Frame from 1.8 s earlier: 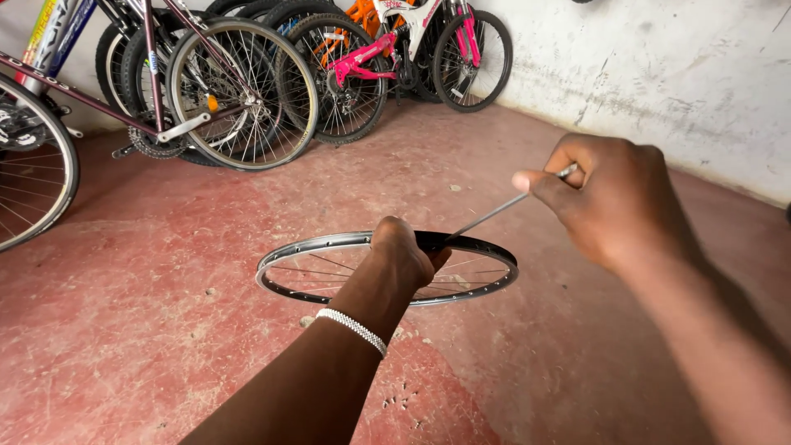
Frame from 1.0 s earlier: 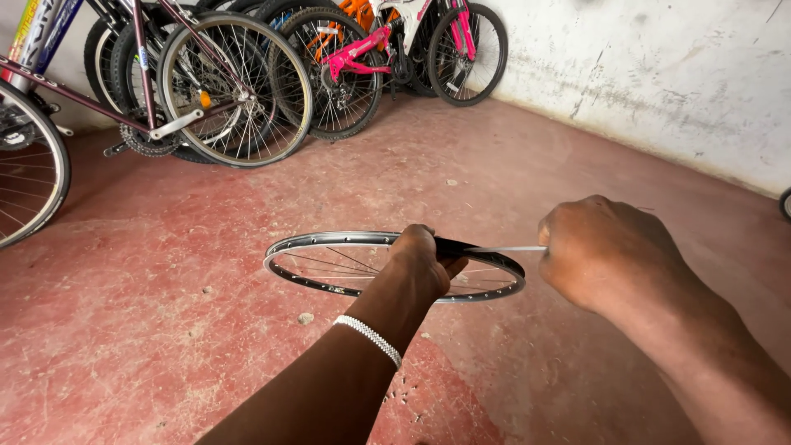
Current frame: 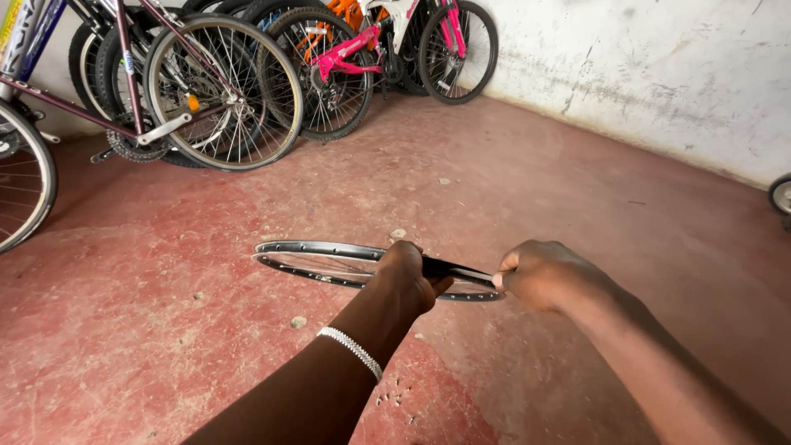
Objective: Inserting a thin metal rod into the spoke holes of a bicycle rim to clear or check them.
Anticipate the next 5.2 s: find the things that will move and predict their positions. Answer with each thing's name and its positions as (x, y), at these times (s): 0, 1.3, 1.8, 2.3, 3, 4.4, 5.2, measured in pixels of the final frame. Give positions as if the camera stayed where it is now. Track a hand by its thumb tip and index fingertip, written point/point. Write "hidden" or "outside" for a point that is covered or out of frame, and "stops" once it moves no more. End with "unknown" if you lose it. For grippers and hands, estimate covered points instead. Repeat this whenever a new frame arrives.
black spoked bicycle rim: (381, 269) (382, 269) (388, 270) (386, 270) (384, 265) (387, 264) (400, 273)
thin metal rod: (492, 278) (541, 276) (543, 283) (548, 277) (530, 338) (518, 341) (504, 292)
left hand: (417, 247)/(420, 256) (418, 248)/(421, 258) (423, 253)/(423, 268) (425, 253)/(423, 266) (424, 260)/(425, 271) (422, 273)/(429, 269) (365, 240)/(363, 256)
right hand: (509, 274)/(503, 289) (515, 272)/(505, 282) (519, 285)/(512, 286) (508, 282)/(506, 292) (484, 307)/(497, 308) (475, 311)/(477, 319) (500, 310)/(501, 283)

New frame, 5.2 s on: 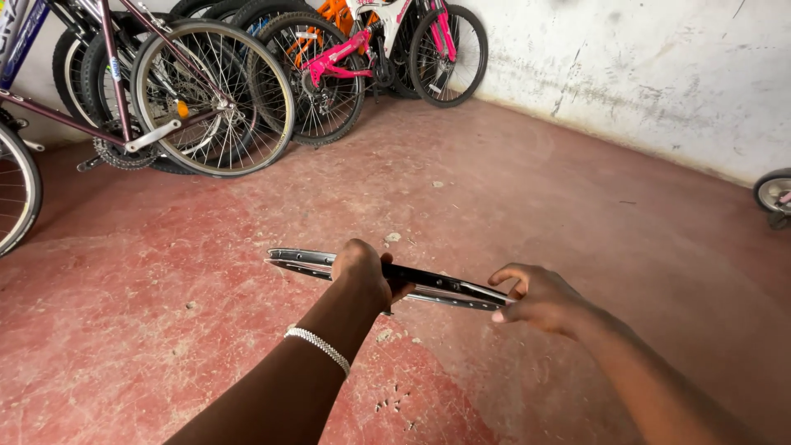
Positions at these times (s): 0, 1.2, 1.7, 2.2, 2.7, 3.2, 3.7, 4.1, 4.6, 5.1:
thin metal rod: (497, 295) (533, 286) (536, 267) (533, 270) (547, 286) (554, 278) (559, 282) (559, 284) (574, 270) (565, 277)
left hand: (356, 248)/(355, 263) (404, 261)/(405, 273) (408, 261)/(406, 270) (418, 260)/(416, 272) (429, 262)/(426, 273) stops
right hand: (493, 314)/(493, 286) (486, 287)/(475, 286) (488, 275)/(477, 285) (491, 268)/(487, 284) (504, 277)/(496, 291) (500, 273)/(496, 284) (491, 279)/(495, 286) (483, 275)/(486, 275) (497, 271)/(492, 283) (498, 274)/(480, 283)

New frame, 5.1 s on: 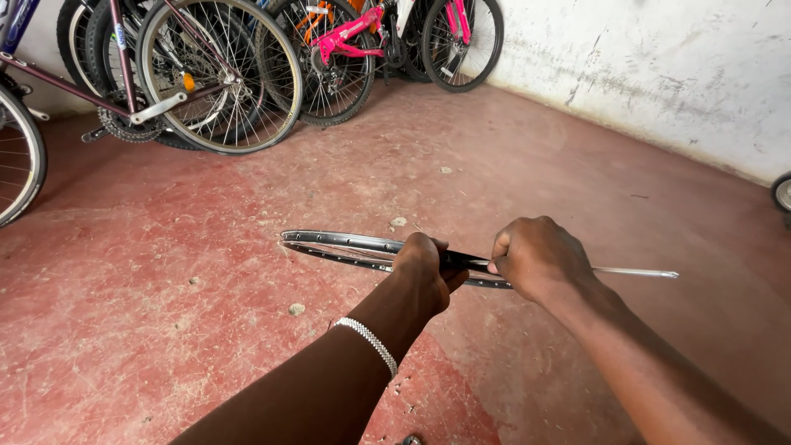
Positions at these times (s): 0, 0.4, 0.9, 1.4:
thin metal rod: (578, 268) (573, 267) (568, 293) (572, 308)
left hand: (441, 246)/(433, 258) (441, 246)/(434, 257) (447, 252)/(438, 261) (456, 254)/(445, 261)
right hand: (508, 263)/(489, 271) (508, 261)/(487, 271) (506, 275)/(500, 276) (501, 284)/(501, 302)

